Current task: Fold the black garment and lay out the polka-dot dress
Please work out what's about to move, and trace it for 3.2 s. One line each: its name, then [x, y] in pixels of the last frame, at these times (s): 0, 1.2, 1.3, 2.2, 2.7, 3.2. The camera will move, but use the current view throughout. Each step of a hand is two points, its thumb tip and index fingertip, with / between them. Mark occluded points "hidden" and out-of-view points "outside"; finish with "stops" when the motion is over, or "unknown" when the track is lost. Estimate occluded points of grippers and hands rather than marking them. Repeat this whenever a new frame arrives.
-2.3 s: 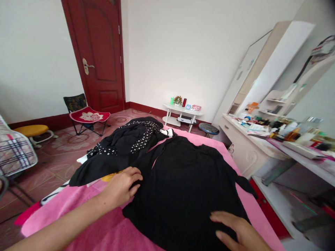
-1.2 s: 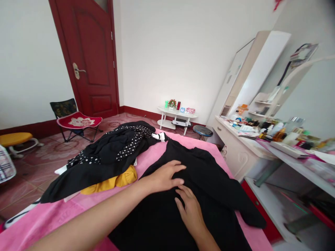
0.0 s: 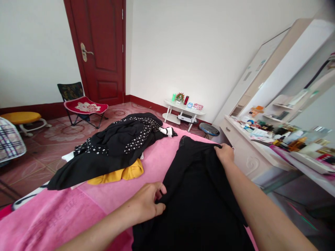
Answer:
black long-sleeved top: [196, 195] [200, 192] [198, 183] [204, 191] [204, 209] [200, 211]
left hand: [164, 208]/[166, 197] [184, 188]/[187, 176] [184, 189]/[187, 176] [183, 189]/[188, 177] [183, 186]/[185, 173] [175, 173]/[176, 167]
right hand: [216, 147]/[218, 147] [191, 153]/[190, 147] [183, 152]/[183, 145] [221, 180]/[224, 179] [232, 150]/[228, 143] [211, 243]/[199, 207]

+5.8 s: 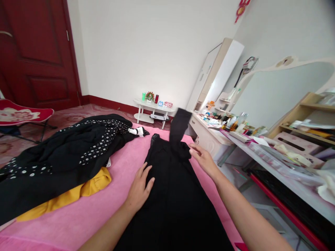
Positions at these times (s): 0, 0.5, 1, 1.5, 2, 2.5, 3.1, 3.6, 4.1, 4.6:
black long-sleeved top: [173, 192] [167, 194] [168, 188] [166, 188] [161, 201] [158, 201] [156, 210] [152, 206] [155, 201] [158, 197]
left hand: [152, 178]/[152, 167] [147, 170]/[151, 160] [155, 146]/[154, 148] [158, 118]/[158, 121] [135, 177]/[137, 170] [143, 198]/[144, 186] [152, 191]/[155, 181] [144, 154]/[145, 145] unknown
right hand: [193, 151]/[190, 147] [212, 221]/[213, 206] [205, 223]/[200, 208] [190, 212]/[183, 200] [190, 222]/[188, 210] [184, 225]/[182, 206] [180, 197]/[180, 185] [168, 196]/[169, 180] [168, 196]/[169, 180] [178, 161]/[176, 160]

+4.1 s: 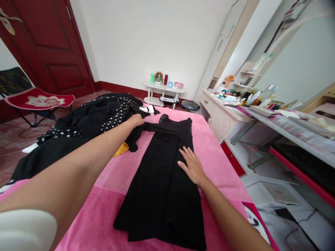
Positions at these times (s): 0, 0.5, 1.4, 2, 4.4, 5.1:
black long-sleeved top: [168, 166] [170, 163] [168, 164] [165, 166] [172, 153] [170, 150]
right hand: [179, 162]/[180, 150] [189, 134]/[187, 134] [177, 130]/[183, 121] [172, 146]/[177, 138] unknown

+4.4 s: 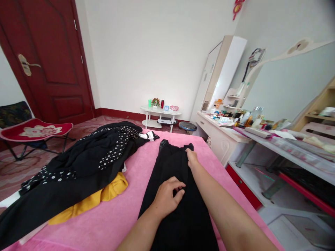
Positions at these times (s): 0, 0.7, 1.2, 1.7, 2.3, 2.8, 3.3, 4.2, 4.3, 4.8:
black long-sleeved top: [178, 190] [174, 184] [175, 204] [173, 211] [176, 206] [177, 171] [178, 174] [170, 168] [169, 168] [172, 167]
left hand: [181, 191]/[187, 187] [194, 208]/[190, 186] [184, 194]/[187, 182] [127, 246]/[156, 234] outside unknown

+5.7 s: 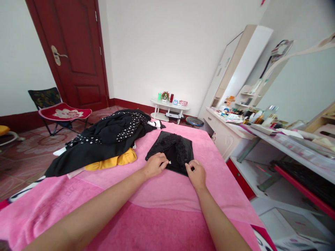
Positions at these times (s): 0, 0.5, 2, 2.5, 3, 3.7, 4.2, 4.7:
black long-sleeved top: [172, 151] [170, 151] [173, 154] [173, 154] [173, 154] [173, 154] [178, 151] [189, 146]
left hand: [167, 162]/[169, 165] [155, 175]/[163, 170] unknown
right hand: [188, 164]/[189, 169] [187, 166]/[186, 161] [240, 196]/[242, 203] [241, 197]/[244, 204] [237, 229]/[230, 221] [216, 190]/[215, 187] unknown

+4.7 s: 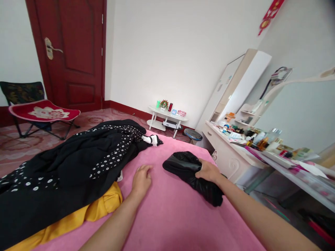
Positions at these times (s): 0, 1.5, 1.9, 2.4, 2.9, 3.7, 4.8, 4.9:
black long-sleeved top: [193, 174] [203, 159] [203, 159] [203, 159] [203, 159] [203, 159] hidden hidden
black and white polka-dot dress: [81, 155] [81, 155] [97, 149] [98, 147] [168, 187] [168, 207] outside outside
left hand: [149, 174]/[155, 168] [152, 226]/[155, 207] [87, 134]/[85, 124] [90, 122]/[87, 117] outside [151, 209]/[149, 201] unknown
right hand: [197, 174]/[195, 160] [189, 208]/[192, 194] [190, 208]/[193, 195] [192, 208]/[193, 196] [230, 213]/[221, 201] [196, 210]/[199, 210] [191, 205]/[183, 171] [208, 207]/[199, 184]

